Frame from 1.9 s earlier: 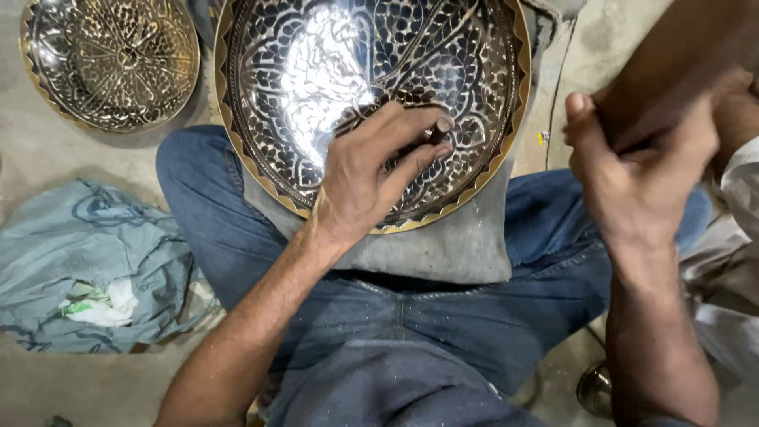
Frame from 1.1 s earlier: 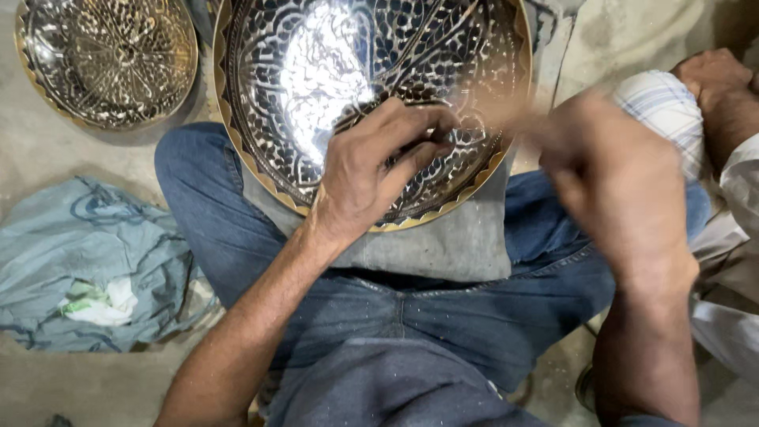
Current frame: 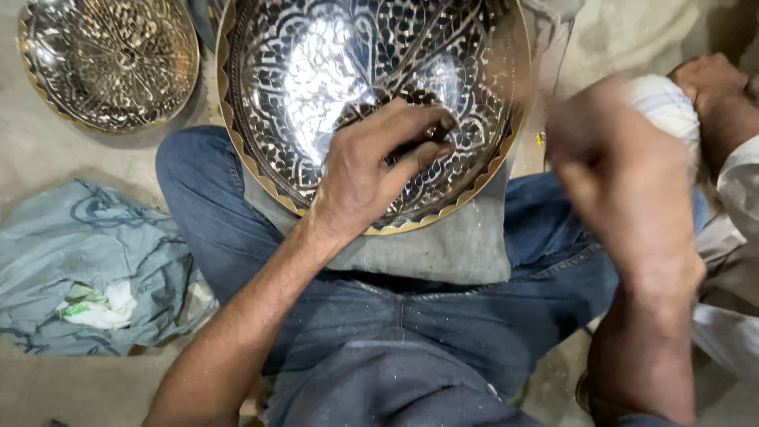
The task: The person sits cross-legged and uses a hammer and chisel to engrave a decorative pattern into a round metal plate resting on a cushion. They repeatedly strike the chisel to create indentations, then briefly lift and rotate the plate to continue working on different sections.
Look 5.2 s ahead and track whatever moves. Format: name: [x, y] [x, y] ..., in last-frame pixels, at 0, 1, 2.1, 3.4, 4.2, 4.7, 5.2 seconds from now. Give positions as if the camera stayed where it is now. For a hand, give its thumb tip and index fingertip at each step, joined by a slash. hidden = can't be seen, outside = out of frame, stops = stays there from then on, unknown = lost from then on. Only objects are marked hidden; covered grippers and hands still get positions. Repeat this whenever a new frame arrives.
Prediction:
wooden block mallet: [557, 101] [592, 105] [556, 110] [562, 70] [527, 109] [547, 84] [657, 62]
small metal chisel: [439, 130] [439, 131] [435, 132] [423, 132] [416, 133] [422, 129] [422, 128]
right hand: [565, 156]/[572, 117] [571, 139]/[578, 131] [530, 154]/[575, 131] [556, 108]/[592, 79] [566, 120]/[590, 89] [558, 109]/[589, 85] [564, 94]/[607, 61]

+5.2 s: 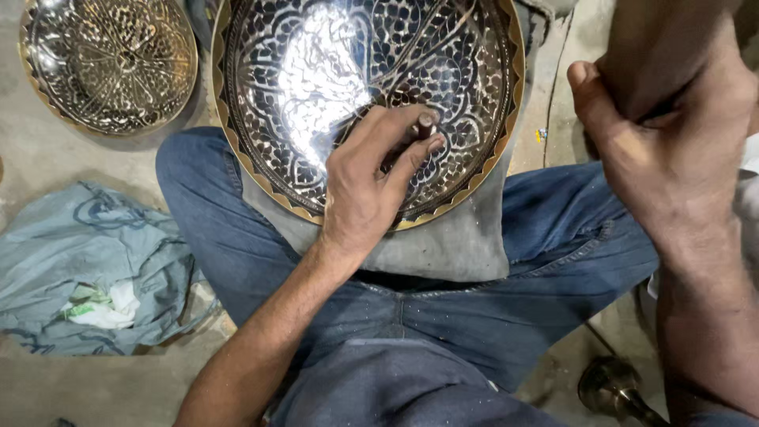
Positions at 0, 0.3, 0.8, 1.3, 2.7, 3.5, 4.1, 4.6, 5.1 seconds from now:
wooden block mallet: [658, 53] [623, 58] [563, 76] [528, 121] [534, 132] [572, 84] [532, 126] [537, 121] [528, 127]
small metal chisel: [422, 126] [422, 127] [422, 127] [418, 132] [433, 127] [441, 125] [432, 126] [438, 127] [432, 128]
left hand: [432, 146]/[428, 114] [432, 146]/[429, 114] [431, 147]/[430, 114] [422, 145]/[428, 107] [442, 144]/[451, 108] [439, 148]/[449, 116] [436, 143]/[447, 109] [437, 147]/[447, 111] [436, 147]/[442, 112]
right hand: [565, 88]/[607, 53] [570, 121]/[588, 93] [561, 127]/[594, 96] [582, 135]/[590, 100] [569, 150]/[584, 130] [546, 133]/[587, 111] [558, 139]/[584, 121] [551, 150]/[576, 129] [560, 145]/[583, 130]

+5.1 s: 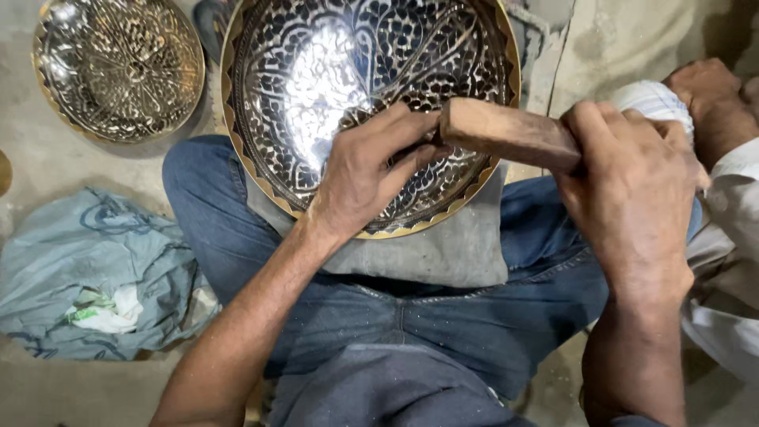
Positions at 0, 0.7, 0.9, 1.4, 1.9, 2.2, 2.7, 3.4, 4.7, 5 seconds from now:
wooden block mallet: [528, 136] [628, 107] [579, 110] [579, 123] [516, 140] [549, 127] [602, 125] [524, 138] [604, 109] [523, 130]
small metal chisel: [433, 136] [441, 132] [441, 130] [442, 131] [437, 135] [446, 130] [448, 130] [443, 133] [439, 127] [434, 128]
left hand: [436, 155]/[442, 121] [438, 154]/[445, 121] [436, 153]/[446, 120] [440, 152]/[457, 119] [443, 149]/[453, 117] [439, 152]/[457, 117] [442, 152]/[457, 114] [445, 149]/[455, 107] [440, 153]/[450, 113] [440, 149]/[448, 111]
right hand: [559, 154]/[582, 139] [568, 117]/[601, 108] [555, 141]/[582, 121] [550, 144]/[570, 129] [536, 164]/[556, 144] [555, 161]/[580, 138] [552, 129]/[587, 120] [547, 160]/[555, 140] [556, 136]/[584, 115] [554, 142]/[570, 136]

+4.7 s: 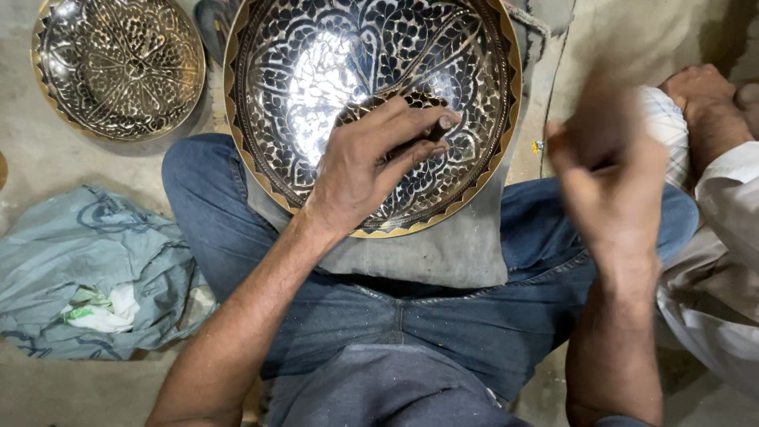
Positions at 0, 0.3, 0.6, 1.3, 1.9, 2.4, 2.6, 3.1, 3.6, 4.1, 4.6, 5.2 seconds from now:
wooden block mallet: [602, 113] [522, 132] [574, 111] [522, 132] [652, 127] [539, 133] [571, 127] [595, 114] [524, 142] [549, 130] [529, 133] [524, 117]
small metal chisel: [439, 128] [434, 130] [440, 127] [435, 132] [439, 129] [439, 131] [439, 130] [437, 131] [436, 135] [439, 138] [424, 125] [421, 126]
left hand: [439, 155]/[450, 115] [439, 151]/[448, 113] [439, 150]/[452, 114] [437, 153]/[443, 115] [437, 154]/[447, 117] [435, 153]/[449, 116] [432, 156]/[447, 121] [436, 156]/[449, 121] [433, 156]/[448, 119] [431, 158]/[451, 125] [423, 147]/[434, 116] [424, 148]/[429, 117]
right hand: [555, 139]/[583, 118] [553, 145]/[569, 139] [547, 141]/[584, 119] [553, 161]/[567, 138] [581, 126]/[617, 103] [563, 155]/[578, 134] [550, 159]/[557, 150] [552, 144]/[575, 137] [549, 157]/[570, 141] [540, 165]/[573, 137] [537, 164]/[565, 145] [553, 132]/[576, 114]

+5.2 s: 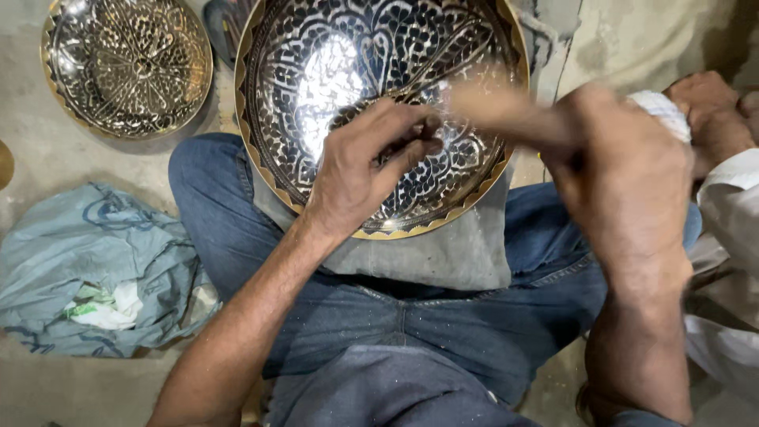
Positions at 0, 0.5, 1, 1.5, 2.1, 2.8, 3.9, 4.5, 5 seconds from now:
wooden block mallet: [528, 121] [527, 128] [527, 130] [599, 114] [638, 77] [628, 84] [544, 127] [562, 130] [532, 153]
small metal chisel: [425, 128] [426, 129] [426, 128] [438, 123] [440, 123] [441, 123] [441, 127] [417, 122] [435, 137]
left hand: [427, 151]/[432, 119] [428, 149]/[432, 119] [441, 144]/[445, 109] [438, 149]/[445, 116] [441, 147]/[450, 114] [440, 148]/[450, 112] [435, 152]/[450, 113] [424, 145]/[433, 115] [433, 162]/[443, 130]
right hand: [556, 136]/[579, 119] [554, 137]/[578, 120] [568, 142]/[585, 126] [554, 116]/[579, 113] [562, 109]/[597, 105] [563, 113]/[603, 100] [545, 150]/[576, 131] [555, 154]/[585, 144] [533, 166]/[557, 143]

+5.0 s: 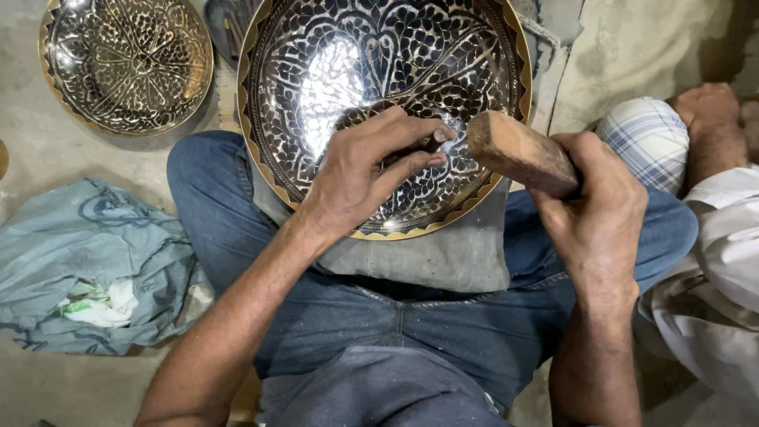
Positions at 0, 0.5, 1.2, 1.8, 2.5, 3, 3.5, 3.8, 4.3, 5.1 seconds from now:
wooden block mallet: [530, 158] [598, 135] [560, 130] [528, 140] [567, 95] [523, 111] [512, 139] [579, 114] [604, 104] [680, 116]
small metal chisel: [434, 140] [442, 143] [444, 142] [429, 123] [432, 122] [428, 125] [421, 132] [433, 125] stops
left hand: [432, 165]/[443, 133] [435, 168]/[450, 136] [436, 168]/[452, 137] [428, 146]/[434, 111] [429, 145]/[430, 113] [429, 143]/[435, 109] [431, 145]/[436, 112] [430, 144]/[440, 112] stops
right hand: [531, 171]/[555, 148] [553, 142]/[593, 130] [537, 166]/[576, 153] [540, 168]/[562, 148] [554, 136]/[580, 110] [535, 146]/[562, 117] [543, 153]/[562, 135] [544, 135]/[587, 120] [554, 155]/[591, 112] [576, 143]/[590, 141]

